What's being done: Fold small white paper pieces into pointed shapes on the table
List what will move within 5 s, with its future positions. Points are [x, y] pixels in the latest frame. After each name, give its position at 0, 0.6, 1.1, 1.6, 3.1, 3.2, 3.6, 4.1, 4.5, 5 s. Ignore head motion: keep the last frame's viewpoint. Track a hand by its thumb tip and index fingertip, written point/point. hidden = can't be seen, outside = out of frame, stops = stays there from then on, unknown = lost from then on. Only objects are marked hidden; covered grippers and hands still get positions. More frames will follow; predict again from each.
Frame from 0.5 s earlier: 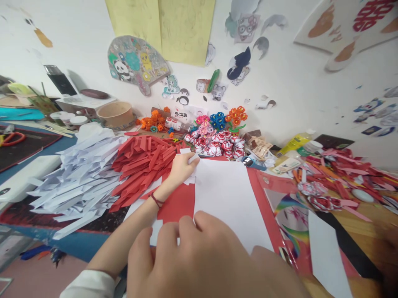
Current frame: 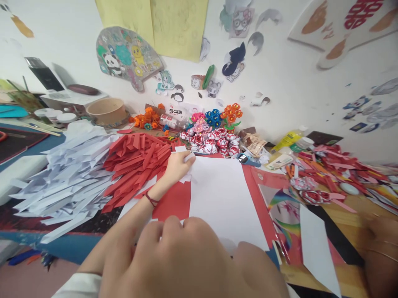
small white paper piece: [189, 157] [195, 153] [202, 173] hidden hidden hidden [201, 167] [202, 160] [203, 164] [206, 166]

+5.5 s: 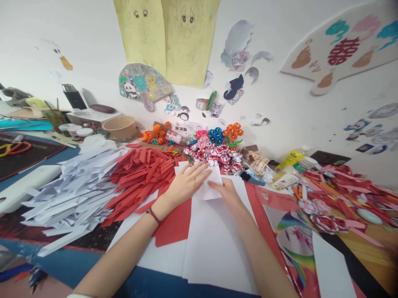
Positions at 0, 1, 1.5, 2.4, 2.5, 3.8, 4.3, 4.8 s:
small white paper piece: [210, 182] [209, 178] [208, 181] [214, 184] [211, 185] [216, 186] [209, 194] [223, 185]
left hand: [202, 181]/[211, 172] [205, 183]/[205, 174] [207, 185]/[206, 183] [201, 178]/[201, 180] [202, 179]/[203, 180] [204, 177]/[207, 182] [207, 186]/[205, 193] [201, 185]/[201, 190]
right hand: [209, 182]/[208, 180] [214, 180]/[214, 176] [211, 181]/[211, 176] [224, 173]/[225, 179] [219, 175]/[220, 181] [232, 172]/[233, 181] [216, 181]/[217, 187] [238, 172]/[239, 181]

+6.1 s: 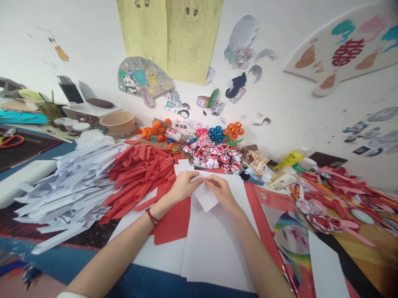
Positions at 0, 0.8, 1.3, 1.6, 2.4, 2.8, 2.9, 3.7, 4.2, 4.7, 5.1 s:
small white paper piece: [206, 195] [207, 198] [208, 198] [206, 197] [198, 188] [184, 177] [186, 172] [201, 182] [202, 173] stops
left hand: [203, 177]/[196, 185] [205, 178]/[201, 186] [206, 179]/[202, 187] [204, 177]/[199, 185] [193, 166]/[191, 171] [186, 160]/[184, 168] [179, 156]/[179, 163] [201, 170]/[201, 169] [207, 174]/[204, 163] stops
right hand: [206, 182]/[205, 183] [207, 183]/[207, 188] [209, 185]/[211, 190] [208, 186]/[211, 191] [209, 189]/[209, 194] [209, 189]/[209, 196] [209, 187]/[209, 194] [197, 186]/[199, 171] [204, 180]/[203, 169] [209, 177]/[202, 168] [209, 178]/[200, 170]

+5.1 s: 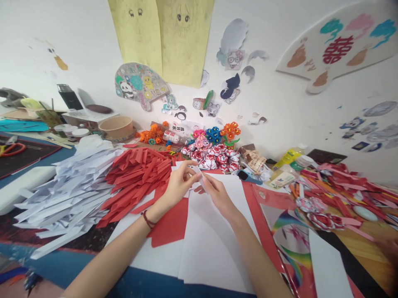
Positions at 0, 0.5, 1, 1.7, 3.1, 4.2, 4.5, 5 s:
small white paper piece: [199, 175] [200, 179] [204, 179] [204, 179] [198, 195] [201, 206] [201, 206] [203, 196]
left hand: [201, 174]/[198, 165] [198, 175]/[198, 165] [197, 175]/[198, 167] [201, 177]/[199, 182] [201, 178]/[200, 180] [202, 180]/[203, 182] [202, 180]/[203, 182] [202, 178]/[202, 179]
right hand: [204, 178]/[196, 171] [205, 177]/[195, 175] [209, 175]/[197, 177] [205, 179]/[200, 172] [205, 182]/[204, 183] [206, 182]/[205, 185] [206, 181]/[204, 184] [208, 180]/[207, 181]

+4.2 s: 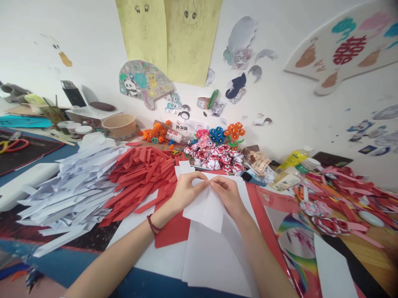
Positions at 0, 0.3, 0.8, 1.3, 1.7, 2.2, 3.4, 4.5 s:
small white paper piece: [206, 208] [206, 208] [208, 197] [209, 195] [206, 191] [208, 192] [201, 172] [201, 170]
small white paper slip: hidden hidden hidden hidden hidden hidden [225, 181] [226, 169]
left hand: [208, 181]/[208, 183] [208, 181]/[208, 183] [207, 179]/[207, 180] [207, 179]/[206, 179] [205, 176]/[201, 182] [204, 175]/[199, 181] [203, 172]/[201, 178] [204, 174]/[202, 171]
right hand: [211, 182]/[210, 186] [211, 182]/[209, 185] [213, 181]/[212, 182] [215, 179]/[213, 180] [213, 181]/[210, 180] [216, 180]/[213, 181] [218, 180]/[217, 177] [224, 176]/[221, 181]

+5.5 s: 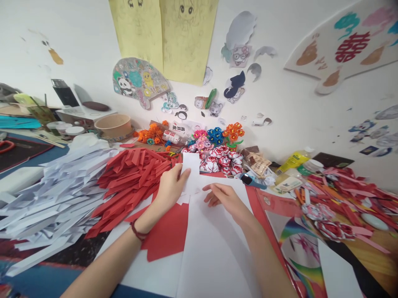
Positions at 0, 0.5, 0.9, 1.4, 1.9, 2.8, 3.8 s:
small white paper piece: [191, 171] [187, 167] [186, 175] [184, 175] hidden hidden [201, 174]
left hand: [189, 170]/[181, 179] [182, 169]/[180, 170] [180, 172]/[179, 158] [200, 197]/[206, 191] [191, 183]/[192, 180] [182, 182]/[184, 179] [201, 195]/[199, 195]
right hand: [212, 184]/[205, 190] [218, 183]/[222, 173] [215, 188]/[217, 175] [221, 190]/[219, 181] [222, 187]/[220, 178] [211, 191]/[208, 180] [208, 183]/[205, 187]

